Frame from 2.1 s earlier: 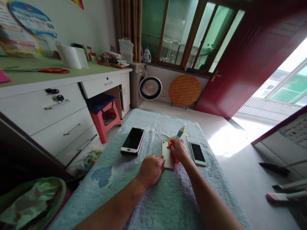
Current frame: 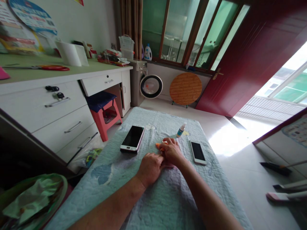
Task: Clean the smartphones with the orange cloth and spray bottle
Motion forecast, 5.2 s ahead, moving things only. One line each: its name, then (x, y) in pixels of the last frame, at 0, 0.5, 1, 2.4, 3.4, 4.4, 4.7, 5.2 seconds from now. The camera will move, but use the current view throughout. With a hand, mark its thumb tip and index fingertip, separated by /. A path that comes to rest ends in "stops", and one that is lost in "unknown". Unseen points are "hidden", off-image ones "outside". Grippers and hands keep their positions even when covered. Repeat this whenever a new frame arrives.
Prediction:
rose gold iPhone with white front: (168, 164) (168, 163) (168, 146) (168, 153) (168, 153) (168, 153) (168, 152) (168, 148)
orange cloth: (158, 146) (159, 143) (161, 163) (177, 169) (171, 165) stops
left hand: (169, 163)/(163, 163) (167, 163)/(164, 151) (162, 162)/(163, 142) (166, 165)/(166, 157) (161, 160)/(167, 156) stops
right hand: (159, 152)/(158, 148) (161, 147)/(158, 146) (163, 164)/(158, 165) (176, 163)/(176, 170) (173, 166)/(173, 167) (173, 164)/(174, 166) (171, 164)/(172, 166) (164, 163)/(163, 163)

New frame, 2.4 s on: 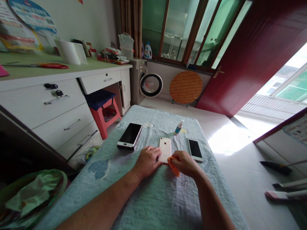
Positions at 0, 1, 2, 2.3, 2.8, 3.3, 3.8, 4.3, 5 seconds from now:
orange cloth: (173, 165) (168, 162) (168, 161) (167, 161) (168, 161) (169, 162) (178, 154) (177, 153) (180, 148)
left hand: (162, 162)/(163, 154) (158, 156)/(164, 153) (158, 157)/(163, 154) (158, 157)/(163, 153) (159, 157)/(164, 151) (158, 157)/(163, 154) (158, 158)/(163, 155) (160, 160)/(163, 152) (164, 165)/(162, 152)
right hand: (173, 160)/(172, 166) (170, 163)/(169, 163) (170, 161)/(170, 163) (168, 160)/(169, 163) (160, 160)/(160, 160) (170, 162)/(171, 162) (180, 151)/(179, 148) (179, 154)/(178, 145) (183, 147)/(180, 145)

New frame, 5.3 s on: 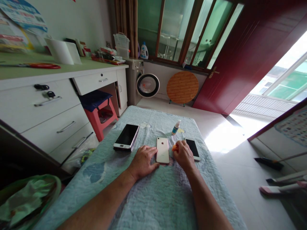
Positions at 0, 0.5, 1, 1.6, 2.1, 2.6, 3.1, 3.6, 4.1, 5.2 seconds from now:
rose gold iPhone with white front: (163, 150) (163, 150) (162, 150) (160, 147) (157, 145) (157, 146) (158, 149) stops
left hand: (159, 165)/(160, 152) (161, 163)/(158, 150) (162, 163)/(159, 152) (162, 160)/(158, 152) (161, 159)/(159, 153) (159, 160)/(158, 142) (156, 159)/(158, 144) (162, 160)/(156, 145) (161, 162)/(156, 145) (150, 150)/(154, 144)
right hand: (177, 150)/(175, 148) (173, 147)/(173, 143) (167, 154)/(165, 154) (166, 153)/(165, 145) (160, 149)/(157, 146) (156, 154)/(157, 147) (159, 157)/(159, 147) (160, 153)/(164, 158) (162, 154)/(161, 155) (154, 159)/(163, 145)

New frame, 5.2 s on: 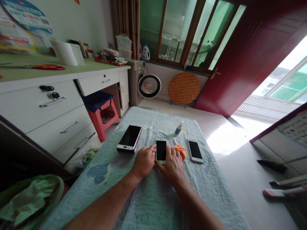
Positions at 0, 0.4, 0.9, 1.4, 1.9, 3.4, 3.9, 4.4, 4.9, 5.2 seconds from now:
rose gold iPhone with white front: (161, 151) (162, 151) (164, 152) (179, 144) (197, 146) (197, 150) stops
left hand: (153, 152)/(157, 146) (155, 154)/(159, 147) (156, 154)/(159, 146) (157, 154)/(159, 142) (157, 155)/(161, 146) (163, 158)/(163, 149) (160, 154)/(160, 156) (157, 149)/(156, 156) (138, 137)/(134, 130) (136, 140)/(129, 130)
right hand: (158, 160)/(166, 147) (162, 160)/(166, 144) (165, 161)/(170, 143) (178, 152)/(184, 136) (193, 150)/(200, 141) (165, 155)/(162, 153) (164, 159)/(160, 156) (162, 156)/(164, 158) (161, 157)/(164, 159) (161, 160)/(161, 158)

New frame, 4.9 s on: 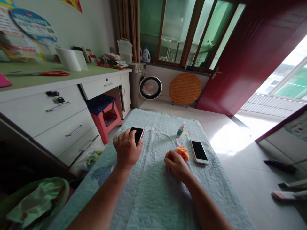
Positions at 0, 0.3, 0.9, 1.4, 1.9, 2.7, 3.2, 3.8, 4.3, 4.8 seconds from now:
orange cloth: (183, 153) (183, 153) (183, 153) (183, 153) (183, 153) (181, 151) (178, 152) (165, 153) (167, 154) (168, 150)
large white smartphone with black screen: (135, 137) (134, 137) (135, 136) (160, 148) (163, 153) stops
left hand: (140, 139)/(136, 132) (139, 142)/(131, 133) (137, 142)/(130, 130) (159, 156)/(156, 139) (166, 164)/(160, 146) (164, 168)/(161, 148) (162, 166)/(162, 149) (163, 166)/(163, 149) (162, 166)/(163, 150) (165, 167)/(164, 150)
right hand: (163, 159)/(166, 161) (164, 161)/(164, 160) (163, 162)/(163, 160) (164, 161)/(162, 158) (169, 159)/(170, 147) (187, 151)/(182, 146) (178, 155)/(178, 155) (166, 156)/(165, 160) (168, 157)/(171, 148) (168, 152)/(166, 148)

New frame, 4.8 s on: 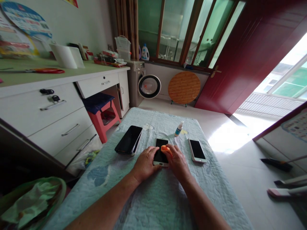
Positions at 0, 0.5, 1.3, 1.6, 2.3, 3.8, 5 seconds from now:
orange cloth: (166, 149) (164, 151) (167, 146) (166, 148) (168, 161) (157, 157) (169, 163)
left hand: (163, 166)/(162, 149) (161, 165)/(161, 149) (158, 164)/(160, 149) stops
right hand: (166, 151)/(164, 147) (164, 156)/(161, 155) (167, 150)/(165, 146) (167, 152)/(163, 152) (174, 166)/(167, 168) (160, 163)/(155, 163) (172, 164)/(167, 167)

